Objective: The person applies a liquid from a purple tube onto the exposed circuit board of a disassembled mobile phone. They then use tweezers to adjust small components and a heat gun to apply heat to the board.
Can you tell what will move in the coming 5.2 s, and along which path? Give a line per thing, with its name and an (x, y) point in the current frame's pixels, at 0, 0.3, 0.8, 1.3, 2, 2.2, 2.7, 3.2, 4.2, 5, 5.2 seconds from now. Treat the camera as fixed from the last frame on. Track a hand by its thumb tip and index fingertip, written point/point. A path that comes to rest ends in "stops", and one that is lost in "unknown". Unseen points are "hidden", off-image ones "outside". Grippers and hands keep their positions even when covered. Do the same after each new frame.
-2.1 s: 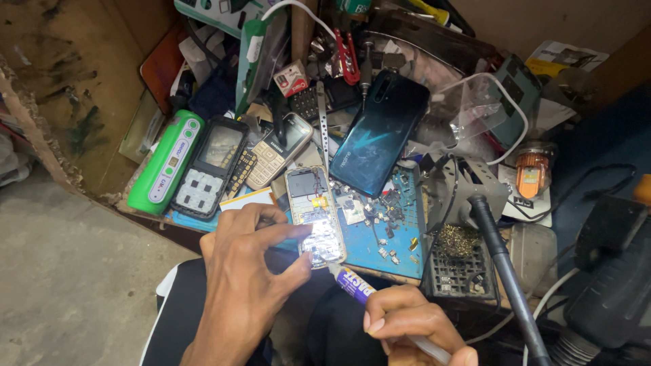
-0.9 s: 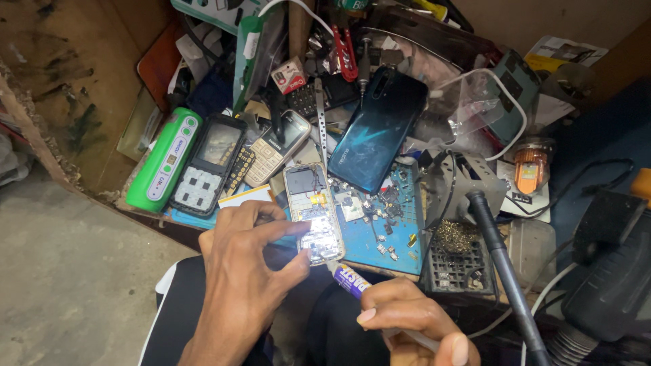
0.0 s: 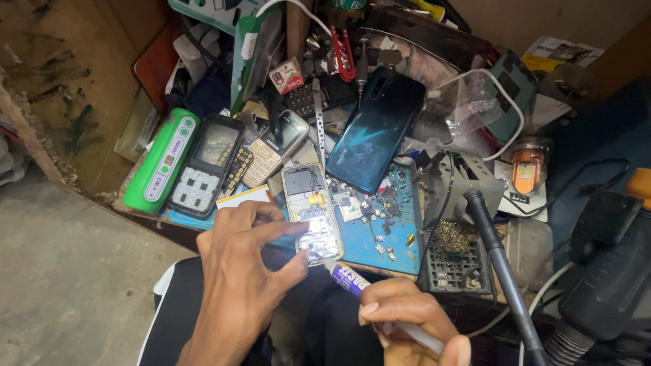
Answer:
purple-labelled flux paste syringe: (358, 287) (358, 289) (358, 288) (357, 288) (355, 287) (359, 288) (372, 287) (364, 288) (357, 291) (356, 291) (363, 289)
right hand: (476, 341)/(378, 316) (478, 342)/(378, 319) (476, 342)/(378, 322) (474, 344)/(377, 322) (473, 343)/(377, 324) (476, 343)/(378, 323) (492, 346)/(395, 322) (483, 345)/(386, 327) (474, 344)/(375, 335) (468, 338)/(372, 328) (483, 342)/(383, 324)

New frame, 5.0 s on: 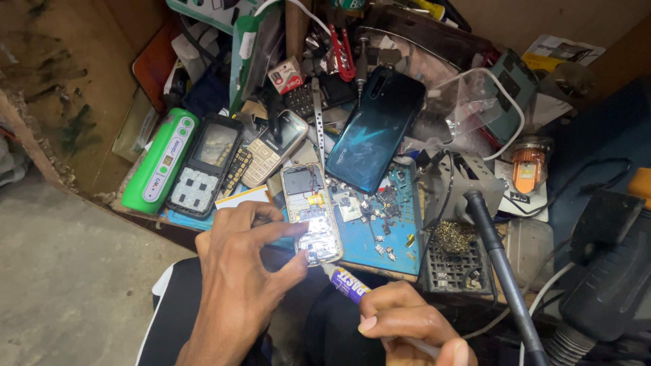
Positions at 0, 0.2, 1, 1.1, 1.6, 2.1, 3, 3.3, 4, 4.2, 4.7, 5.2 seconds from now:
purple-labelled flux paste syringe: (356, 291) (364, 290) (384, 286) (379, 288) (373, 287) (370, 286) (379, 290) (380, 290) (384, 290) (382, 292) stops
left hand: (304, 257)/(301, 227) (304, 258)/(300, 227) (306, 257)/(302, 227) (305, 258)/(302, 227) (305, 259)/(302, 227) (305, 258)/(301, 228) (307, 255)/(302, 228) (322, 256)/(302, 232) (333, 258)/(305, 227) stops
right hand: (468, 339)/(372, 328) (483, 343)/(383, 325) (507, 355)/(407, 327) (503, 356)/(404, 329) (491, 346)/(395, 325) (484, 343)/(390, 323) (500, 347)/(404, 326) (501, 347)/(404, 325) (508, 357)/(409, 330) (505, 355)/(406, 329) (498, 353)/(402, 328) (492, 345)/(398, 328)

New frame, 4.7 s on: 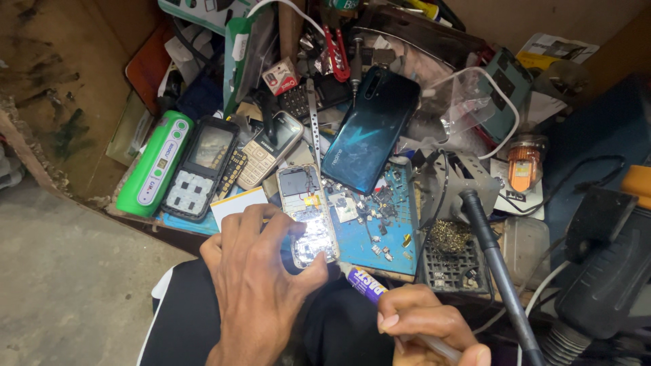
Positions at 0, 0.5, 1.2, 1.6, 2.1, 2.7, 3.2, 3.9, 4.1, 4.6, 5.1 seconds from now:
right hand: (492, 349)/(397, 326) (486, 342)/(392, 327) (498, 350)/(400, 321) (498, 350)/(400, 323) (500, 350)/(402, 323) (490, 354)/(394, 320) (470, 354)/(381, 323) (462, 343)/(370, 325) (467, 349)/(375, 321) (478, 355)/(387, 315) (451, 350)/(375, 315)

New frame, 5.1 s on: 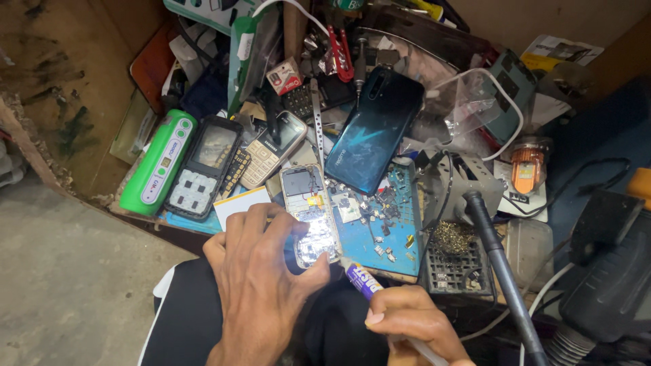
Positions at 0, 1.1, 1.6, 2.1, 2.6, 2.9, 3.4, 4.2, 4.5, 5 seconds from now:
purple-labelled flux paste syringe: (367, 285) (371, 284) (384, 286) (358, 301) (355, 301) (356, 301) (371, 297) (341, 289) (321, 291) (346, 251)
left hand: (325, 258)/(301, 226) (313, 244)/(301, 225) (294, 239)/(284, 221) (290, 253)/(281, 232) (305, 253)/(288, 237) (304, 256)/(287, 236) (302, 255)/(288, 235) (299, 246)/(299, 227) (295, 239)/(282, 223) (297, 231)/(310, 214)
right hand: (453, 351)/(377, 315) (397, 332)/(378, 319) (381, 333)/(396, 324) (361, 364)/(367, 342) (362, 362)/(366, 342) (362, 359)/(368, 341) (377, 352)/(383, 334) (316, 364)/(312, 343) (318, 353)/(332, 321) (353, 328)/(363, 323)

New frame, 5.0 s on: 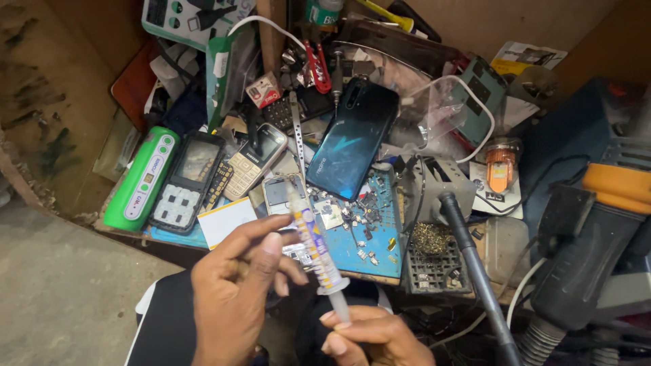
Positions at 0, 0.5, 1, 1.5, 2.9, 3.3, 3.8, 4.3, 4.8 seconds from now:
purple-labelled flux paste syringe: (319, 256) (374, 208) stops
perforated metal tweezers: (298, 135) (298, 135) (298, 135) (298, 135) (298, 135) (293, 126) (297, 125) (334, 130) (368, 247)
left hand: (275, 240)/(288, 223) (255, 237)/(270, 226) (250, 224)/(260, 240) (254, 222)/(258, 245) (240, 216)/(259, 241) (241, 213)/(259, 241) (242, 215)/(257, 241) (245, 219)/(257, 232) (282, 238)/(284, 224)
right hand: (336, 332)/(346, 327) (376, 294)/(377, 279) (370, 283)/(372, 268) (362, 290)/(369, 253) (327, 213)/(323, 202) (299, 139)/(304, 128) (299, 132)/(303, 112) (311, 144)/(318, 124) (356, 249)/(371, 232)

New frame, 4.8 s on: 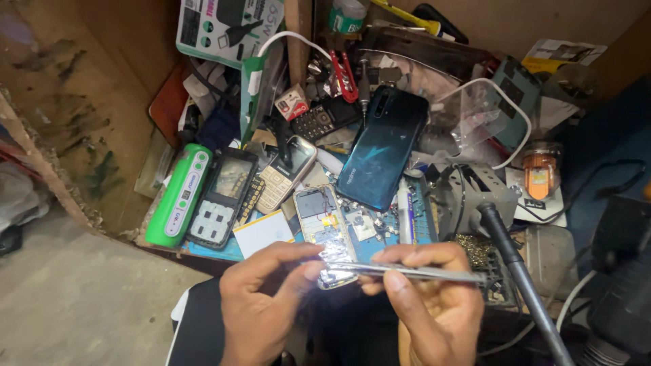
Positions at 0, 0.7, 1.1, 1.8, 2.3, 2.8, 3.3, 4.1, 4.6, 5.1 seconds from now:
perforated metal tweezers: (402, 271) (434, 306) (428, 309) (426, 312) (412, 317) (413, 317) (426, 319) (411, 324) (334, 293) (367, 241)
left hand: (316, 264)/(317, 248) (246, 239)/(264, 204) (276, 242)/(269, 218) (294, 251)/(283, 233) (346, 284)/(338, 275) (344, 288)/(334, 287) (280, 253)/(286, 270) (345, 288)/(343, 269) (283, 254)/(279, 244) (273, 244)/(275, 229)
right hand: (393, 276)/(408, 259) (396, 285)/(398, 277) (391, 282)/(391, 279) (382, 283)/(389, 278) (367, 295)/(376, 293) (379, 305)/(383, 299) (388, 301)/(393, 293) (369, 302)/(378, 296) (348, 305)/(353, 290) (382, 288)/(388, 280)

